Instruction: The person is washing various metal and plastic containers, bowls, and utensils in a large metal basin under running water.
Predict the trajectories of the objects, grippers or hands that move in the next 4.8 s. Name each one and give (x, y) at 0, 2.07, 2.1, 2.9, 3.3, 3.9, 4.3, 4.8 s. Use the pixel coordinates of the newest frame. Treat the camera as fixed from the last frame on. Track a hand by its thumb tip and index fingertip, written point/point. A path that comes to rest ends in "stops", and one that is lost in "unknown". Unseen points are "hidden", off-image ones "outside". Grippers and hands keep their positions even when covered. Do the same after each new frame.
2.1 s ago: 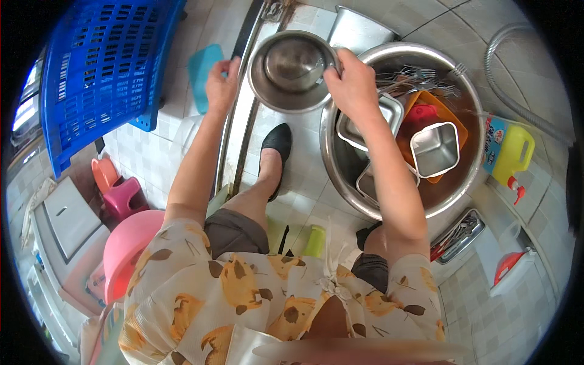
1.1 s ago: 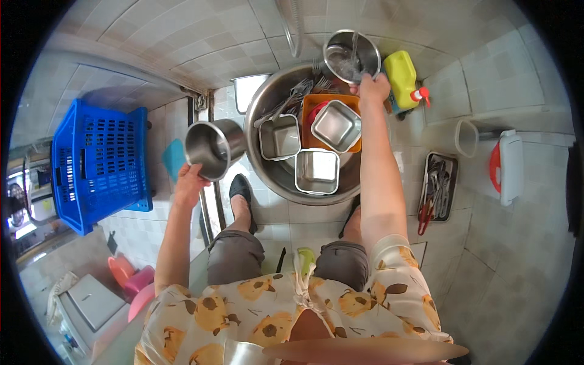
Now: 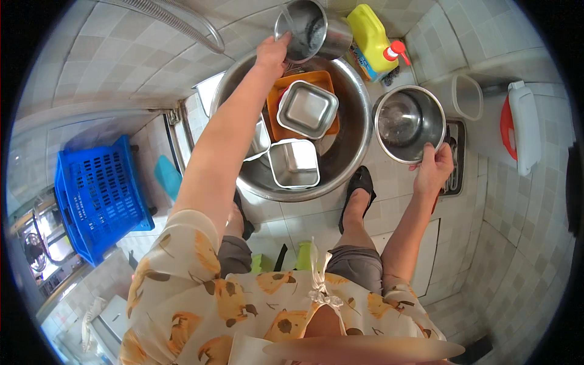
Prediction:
wide round steel bowl: (410, 124) (224, 76) (225, 75) (239, 81) stops
tall round steel pot: (310, 31) (245, 135) stops
deep rectangular steel pan: (209, 92) (209, 92) (209, 92) (217, 107) (190, 127) (255, 89) (302, 47) (294, 40)
left hand: (289, 34)/(288, 39) (229, 135)/(230, 133) (223, 132)/(223, 130) (213, 104)/(210, 101) (194, 139)/(190, 140) (256, 122)/(262, 116) (299, 68)/(300, 53) (288, 48)/(287, 48)
right hand: (429, 142)/(427, 149) (303, 66)/(306, 71) (302, 67)/(307, 72) (309, 72)/(310, 74) (309, 83)/(307, 85) (296, 94)/(298, 92) (330, 53)/(333, 58) (315, 41)/(320, 48)

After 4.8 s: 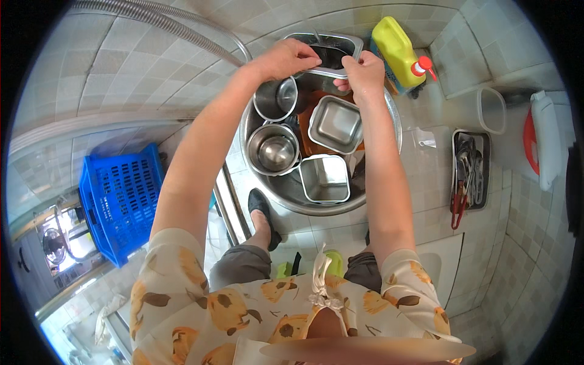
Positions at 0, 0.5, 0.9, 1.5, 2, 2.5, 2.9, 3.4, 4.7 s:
left hand: (317, 63)/(316, 62) (309, 65)/(315, 39) (324, 39)/(321, 20) (318, 41)/(318, 34) (316, 61)/(320, 46) (315, 54)/(314, 40) (314, 56)/(311, 41) (314, 58)/(315, 43) (312, 61)/(313, 40)

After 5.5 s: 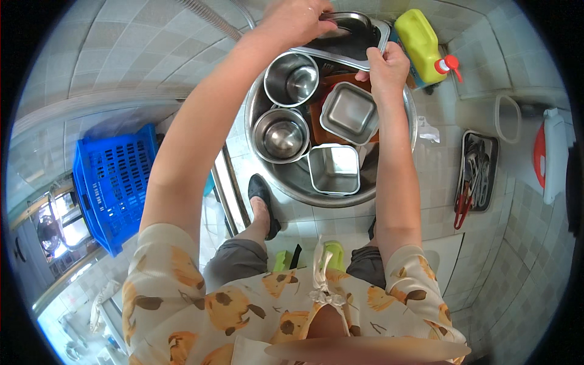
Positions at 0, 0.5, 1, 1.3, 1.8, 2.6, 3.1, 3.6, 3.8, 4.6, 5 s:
deep rectangular steel pan: (345, 40) (354, 44) (356, 50) (360, 51) (358, 53) (398, 54) (407, 64) (462, 133) (470, 147) (494, 157) (509, 175)
square steel lid: hidden hidden hidden hidden hidden (332, 123) (347, 119) (344, 127) (347, 129) (357, 144) (357, 144)
square steel lid: hidden hidden hidden hidden hidden hidden (335, 94) (340, 107) stops
left hand: (333, 29)/(326, 23) (343, 45)/(346, 29) (355, 52)/(358, 39) (351, 54)/(356, 38) (353, 45)/(345, 33) (309, 114)/(304, 122) (329, 113)/(324, 116) (320, 122)/(315, 117) (319, 122)/(315, 116) (297, 137)/(294, 119) (254, 149)/(250, 138)
right hand: (369, 49)/(370, 55) (375, 55)/(377, 62) (377, 59)/(379, 65) (381, 60)/(382, 67) (382, 63)/(386, 73) (429, 75)/(429, 77) (443, 86)/(442, 86) (485, 158)/(484, 156) (487, 169)/(487, 169) (490, 172)/(490, 177) (504, 193)/(507, 196)

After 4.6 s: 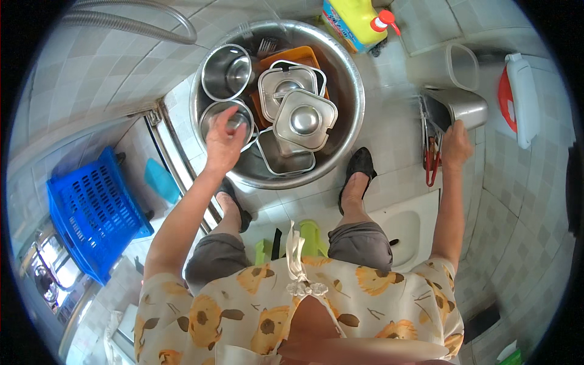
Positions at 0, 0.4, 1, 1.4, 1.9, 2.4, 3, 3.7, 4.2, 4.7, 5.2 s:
deep rectangular steel pan: (454, 109) (475, 124) (315, 39) (296, 40) (294, 30) (294, 30) (294, 30) (294, 30) (294, 30) (294, 30) hidden
blue plastic lid: (162, 181) (162, 181) (162, 181) (162, 181) (162, 181) (164, 176) (141, 183) (235, 125) (217, 128) (210, 112) (263, 64)
clear plastic container: hidden hidden hidden (182, 224) (182, 224) (182, 224) (182, 224) (187, 217) (193, 217) (158, 214) (153, 87)
left hand: (242, 127)/(235, 109) (204, 147)/(199, 137) (201, 146)/(199, 139) (190, 178)/(191, 174) (179, 188)/(173, 191) (185, 175)/(171, 189) (158, 189)/(164, 183) (185, 214)/(170, 216) (197, 216)/(198, 214) (165, 214)/(169, 215) (173, 145)/(179, 137)
right hand: (454, 125)/(454, 130) (473, 144)/(477, 146) (361, 54)/(361, 50) (339, 43)/(339, 39) (314, 81)/(317, 64) (223, 202)/(219, 190) (216, 197)/(215, 181) (264, 131)/(268, 132) (254, 129)/(255, 128) (249, 104)/(248, 104) (292, 72)/(287, 68)

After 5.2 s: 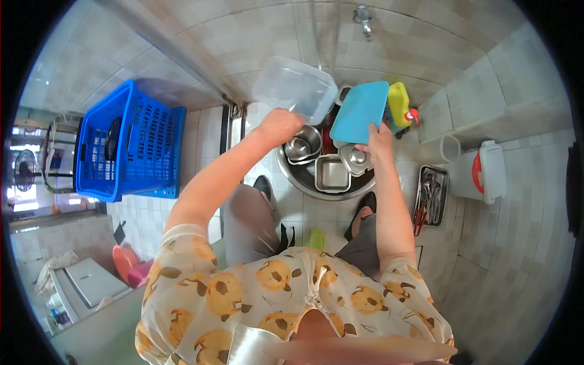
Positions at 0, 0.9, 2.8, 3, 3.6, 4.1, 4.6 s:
blue plastic lid: (360, 112) (393, 113) (376, 109) (379, 119) (380, 113) (352, 120) (353, 122)
clear plastic container: (295, 89) (375, 77) (344, 82) (345, 77) (343, 99) (299, 133) (279, 96)
left hand: (289, 126)/(294, 124) (386, 90)/(381, 94) (358, 117)/(359, 115) (347, 116)/(346, 116) (338, 139)/(338, 139) (289, 157)/(292, 154) (277, 99)/(281, 98)
right hand: (369, 122)/(364, 121) (396, 121)/(391, 122) (385, 115)/(378, 116) (394, 120)/(385, 121) (389, 118)/(384, 122) (374, 123)/(371, 128) (376, 125)/(372, 133)

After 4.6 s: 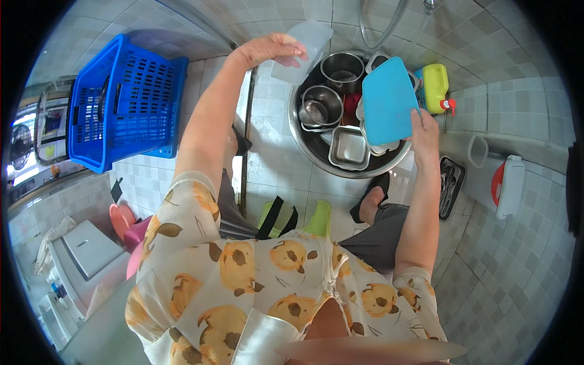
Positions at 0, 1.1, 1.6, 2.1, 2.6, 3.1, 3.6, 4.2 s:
blue plastic lid: (390, 101) (413, 101) (408, 111) (400, 107) (379, 106) (385, 105) (375, 96) (371, 97)
clear plastic container: (302, 52) (348, 85) (403, 61) (407, 59) (401, 58) (384, 78) (370, 77) (370, 80)
left hand: (299, 56)/(304, 55) (356, 115)/(359, 112) (399, 107)/(400, 104) (405, 104)/(403, 103) (401, 106)/(400, 105) (275, 100)/(276, 102) (285, 74)/(284, 73) (293, 117)/(286, 99)
right hand: (413, 110)/(406, 116) (431, 112)/(425, 115) (429, 106)/(418, 112) (432, 98)/(415, 105) (408, 98)/(406, 96) (406, 103)/(408, 100) (396, 98)/(399, 98) (396, 99)/(399, 99)

